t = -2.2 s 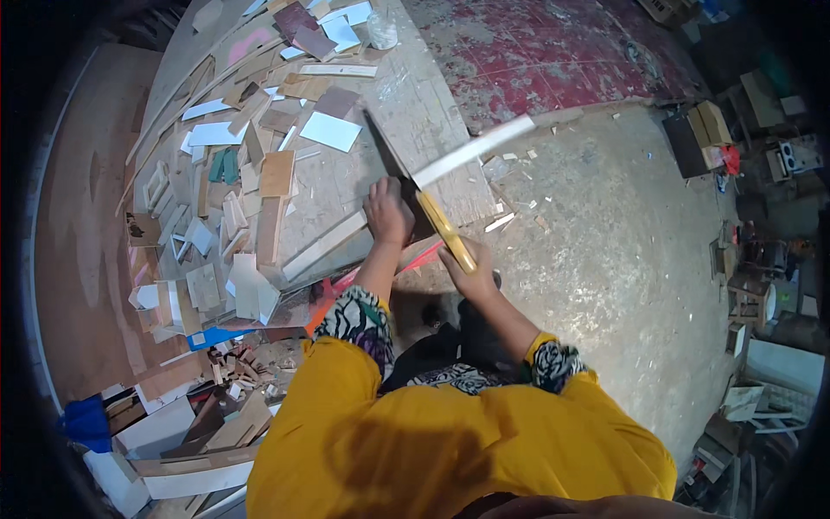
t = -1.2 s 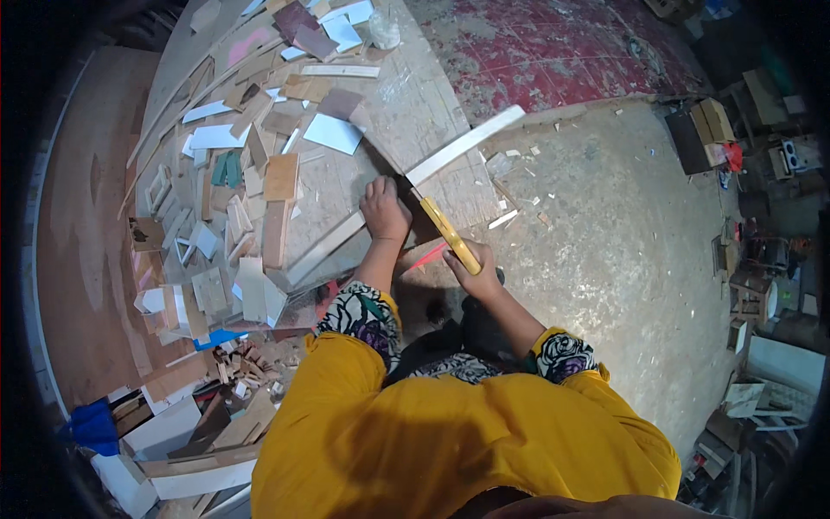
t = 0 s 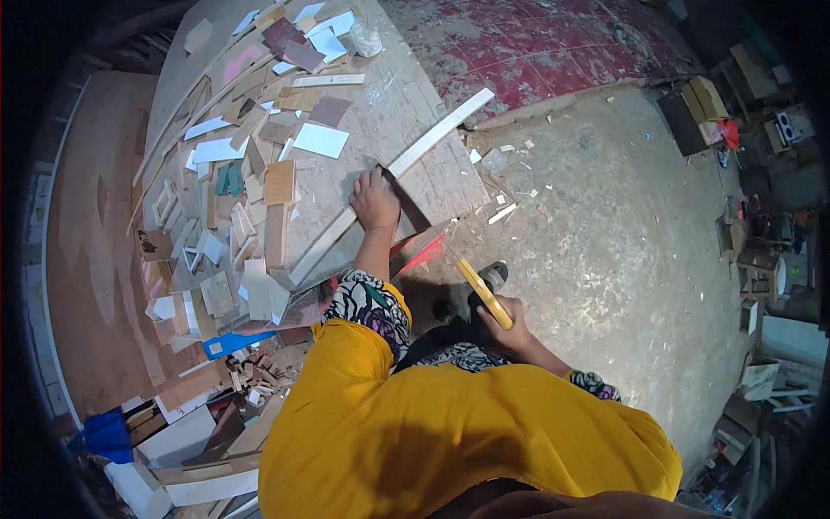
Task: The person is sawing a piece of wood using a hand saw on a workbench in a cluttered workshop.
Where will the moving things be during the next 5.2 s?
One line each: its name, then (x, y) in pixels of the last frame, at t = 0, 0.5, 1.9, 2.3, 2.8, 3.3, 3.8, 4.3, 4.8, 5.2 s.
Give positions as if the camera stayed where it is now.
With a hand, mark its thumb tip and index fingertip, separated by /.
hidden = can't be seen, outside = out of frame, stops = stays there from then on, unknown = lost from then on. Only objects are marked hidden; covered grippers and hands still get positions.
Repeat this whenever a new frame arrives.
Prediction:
hand saw with yellow handle: (447, 247) (446, 238) (478, 168) (457, 211) (419, 245) (411, 264) (403, 269) (407, 267) (403, 262) (393, 251)
left hand: (385, 187)/(378, 172) (387, 179)/(379, 167) (382, 197)/(369, 181) (350, 233)/(328, 214) (356, 216)/(345, 200) (352, 218)/(344, 201) stops
right hand: (476, 304)/(481, 304) (491, 317)/(502, 316) (537, 222)/(545, 222) (508, 265)/(518, 265) (475, 300)/(483, 295) (464, 332)/(463, 320) (444, 345)/(448, 332) (444, 332)/(455, 328) (442, 330)/(451, 327) (430, 317)/(438, 312)

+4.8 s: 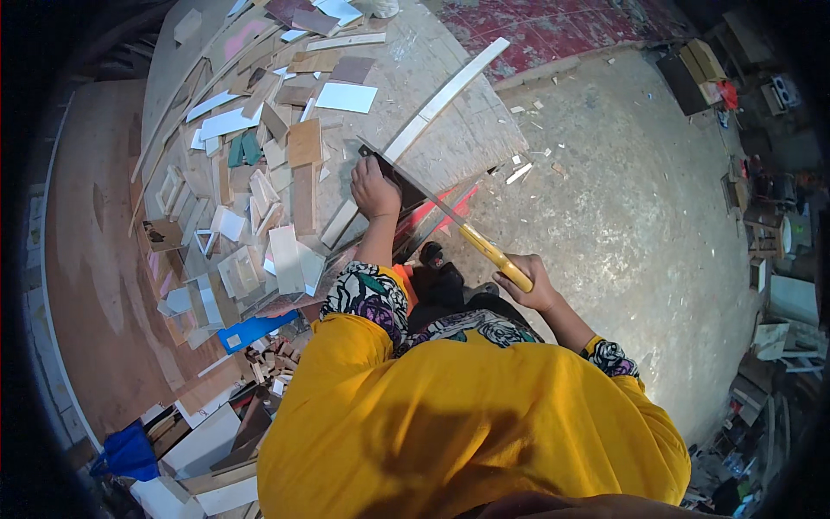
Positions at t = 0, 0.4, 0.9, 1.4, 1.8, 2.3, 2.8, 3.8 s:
hand saw with yellow handle: (447, 211) (435, 201) (424, 197) (429, 200) (430, 205) (422, 199) (417, 190) (425, 197)
long pale wooden strip: (405, 138) (408, 137) (408, 139) (415, 142) stops
left hand: (378, 172)/(373, 159) (377, 171)/(372, 162) (378, 176)/(374, 164) (382, 176)/(377, 165) (391, 183)/(385, 170) stops
right hand: (494, 279)/(503, 275) (480, 267)/(487, 261) (470, 257)/(476, 258) (478, 267)/(479, 264) (473, 275)/(478, 274) (465, 265)/(470, 262) (458, 257)/(464, 254) (466, 264)/(471, 261)

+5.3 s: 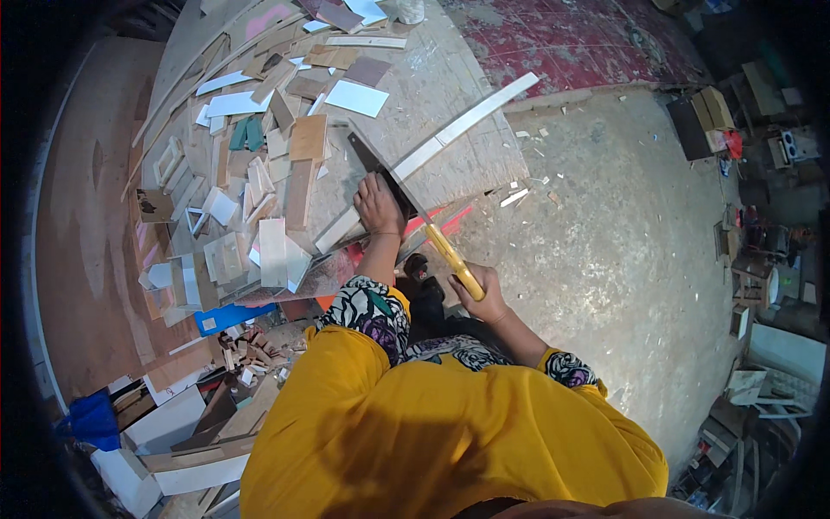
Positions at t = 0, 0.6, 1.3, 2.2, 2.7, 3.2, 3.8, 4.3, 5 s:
hand saw with yellow handle: (418, 211) (420, 212) (436, 235) (443, 237) (444, 245) (442, 242) (413, 197) (413, 193) (445, 242)
right hand: (452, 282)/(458, 282) (458, 285)/(463, 284) (476, 306)/(479, 306) (482, 304)/(487, 305) (480, 312)/(486, 313) (472, 305)/(474, 303) (448, 261)/(452, 258) (448, 257)/(453, 257) (478, 307)/(482, 310)

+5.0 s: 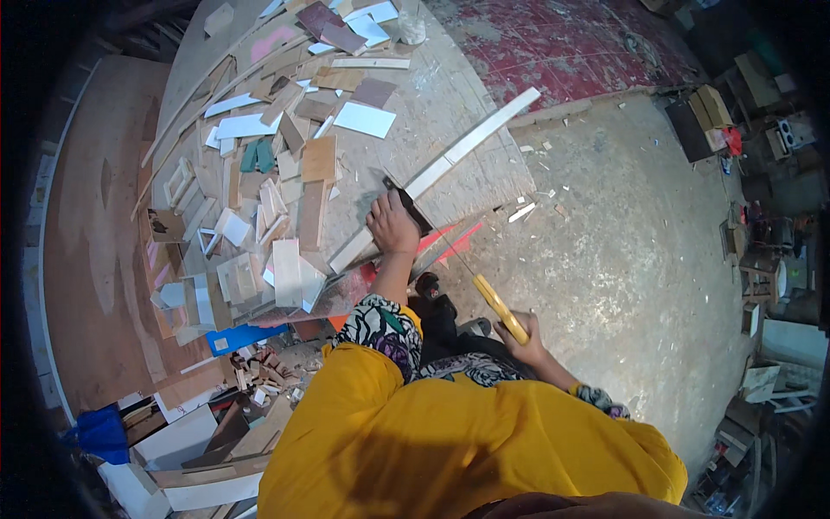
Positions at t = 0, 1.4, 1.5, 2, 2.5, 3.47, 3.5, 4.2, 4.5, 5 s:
hand saw with yellow handle: (458, 258) (453, 246) (453, 240) (516, 173) (568, 160) (597, 66) (597, 66) (550, 119) (547, 140) (522, 187)
long pale wooden strip: (428, 176) (417, 163) (419, 163) (414, 167) (423, 161) (325, 134) (324, 136) (356, 168) (359, 165) (371, 170)
left hand: (399, 208)/(394, 193) (386, 194)/(382, 182) (389, 195)/(384, 183) (401, 190)/(391, 180) (438, 166)/(423, 149) (298, 109)/(312, 113) (293, 116)/(305, 116) (346, 168)/(351, 171) (389, 170)/(393, 177) (436, 148)/(428, 140)
right hand: (492, 321)/(496, 324) (489, 310)/(498, 312) (489, 307)/(500, 305) (539, 264)/(545, 263) (584, 236)/(587, 236) (636, 145)/(642, 144) (635, 145)/(641, 145) (594, 194)/(603, 197) (581, 212)/(589, 216) (546, 261)/(552, 262)

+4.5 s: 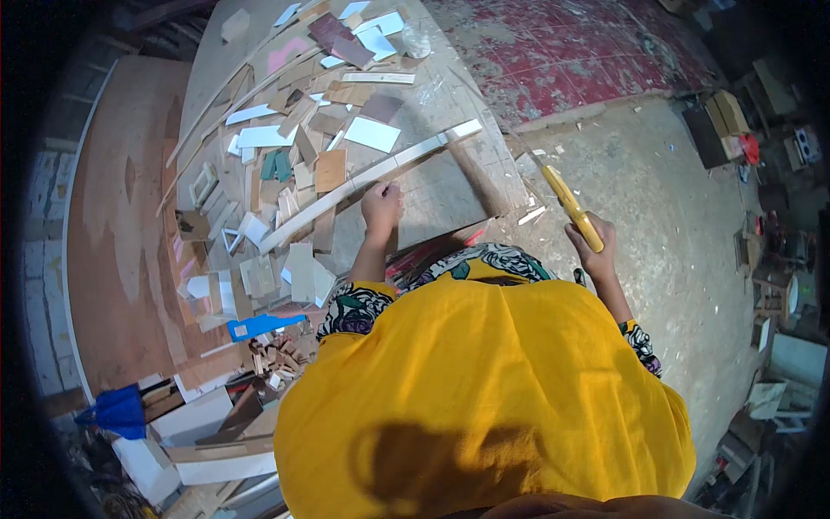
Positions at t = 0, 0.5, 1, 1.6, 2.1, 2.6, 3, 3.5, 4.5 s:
hand saw with yellow handle: (534, 157) (511, 201) (515, 221) (491, 226) (480, 236) (483, 234) (486, 222) (479, 231) (483, 243)
long pale wooden strip: (366, 176) (376, 180) (397, 199) (393, 200) (399, 201) (394, 202) (399, 201) (396, 204) (398, 214)
left hand: (393, 181)/(397, 187) (437, 159)/(430, 152) (463, 186)/(460, 176) (460, 183)/(459, 170) (450, 178)/(453, 173) (447, 179)/(447, 171) (453, 185)/(451, 176) (452, 186)/(450, 179) (453, 200)/(451, 190)
right hand: (565, 227)/(574, 230) (530, 272)/(537, 272) (523, 291)/(530, 298) (499, 298)/(510, 300) (487, 309)/(497, 311) (496, 306)/(506, 306) (498, 283)/(506, 287) (490, 298)/(496, 301) (494, 310)/(499, 313)

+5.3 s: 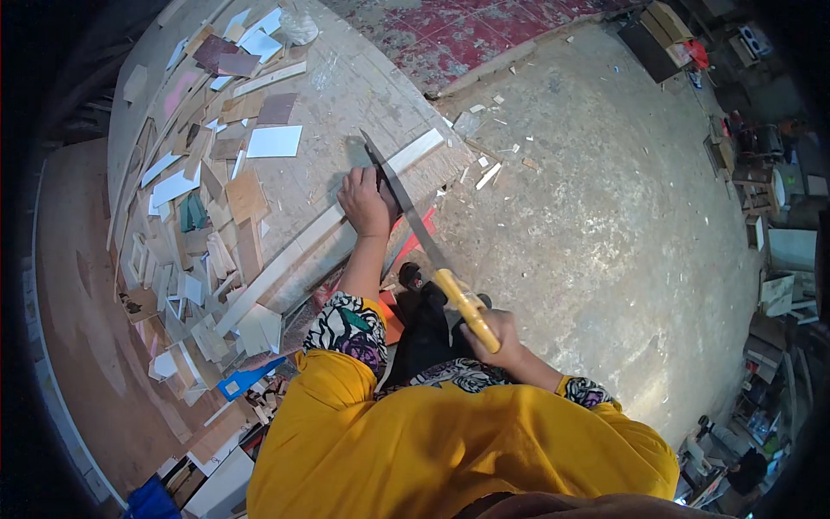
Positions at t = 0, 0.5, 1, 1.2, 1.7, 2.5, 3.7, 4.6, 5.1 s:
hand saw with yellow handle: (428, 247) (446, 239) (434, 237) (434, 243) (459, 225) (412, 191) (433, 231) (425, 226) (402, 200)
left hand: (381, 182)/(374, 171) (383, 180)/(376, 170) (378, 178)/(371, 169) (378, 175)/(370, 166) (381, 173)/(372, 161) (376, 180)/(369, 165) (381, 182)/(373, 172) (365, 169)/(357, 161) (368, 184)/(360, 171)
right hand: (466, 329)/(474, 330) (485, 314)/(495, 316) (473, 315)/(480, 315) (473, 326)/(480, 325) (501, 306)/(510, 308) (450, 262)/(458, 264) (462, 297)/(468, 301) (465, 298)/(475, 295) (443, 262)/(452, 265)

